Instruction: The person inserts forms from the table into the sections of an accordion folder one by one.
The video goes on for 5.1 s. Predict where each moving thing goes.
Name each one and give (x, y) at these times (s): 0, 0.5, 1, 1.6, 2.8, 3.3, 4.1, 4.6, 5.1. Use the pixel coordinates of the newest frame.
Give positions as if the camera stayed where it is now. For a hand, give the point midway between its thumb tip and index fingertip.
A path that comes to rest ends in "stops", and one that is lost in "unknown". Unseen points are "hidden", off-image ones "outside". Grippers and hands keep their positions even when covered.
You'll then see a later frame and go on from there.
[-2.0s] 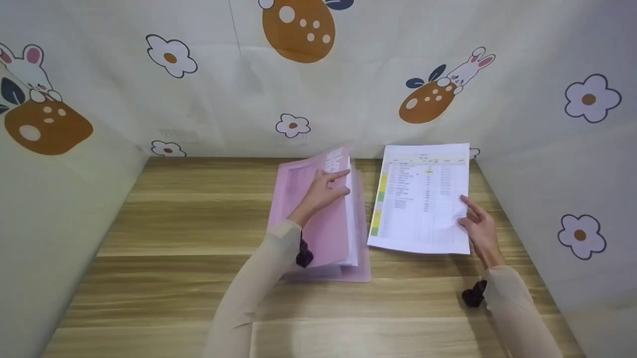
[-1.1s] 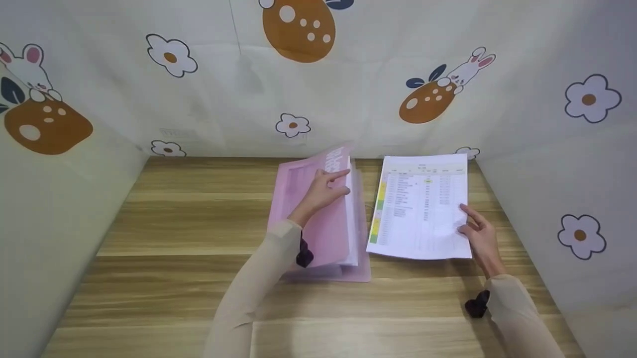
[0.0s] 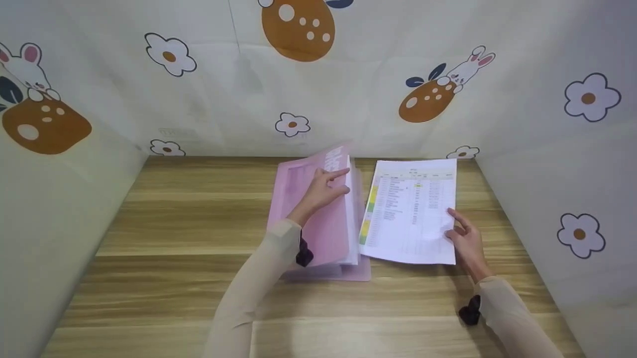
printed paper form: (411, 211) (407, 209) (396, 209) (384, 211) (379, 216) (374, 213) (368, 211) stops
right hand: (444, 224) (437, 225) (426, 225) (415, 224) (409, 224) (402, 220) (382, 215) (372, 215) (372, 215)

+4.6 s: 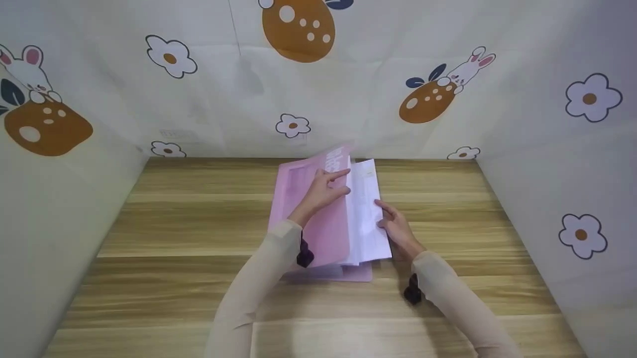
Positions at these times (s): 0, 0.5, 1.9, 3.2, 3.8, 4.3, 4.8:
right hand: (373, 216) (373, 216) (362, 215) (356, 216) stops

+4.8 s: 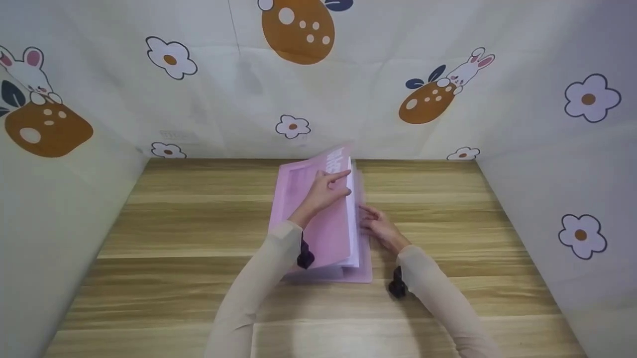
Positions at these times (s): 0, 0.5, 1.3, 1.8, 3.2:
left hand: (346, 184) (347, 185) (354, 192) (353, 193) (325, 227)
right hand: (356, 217) (371, 210) (386, 208) (392, 208) (415, 205)

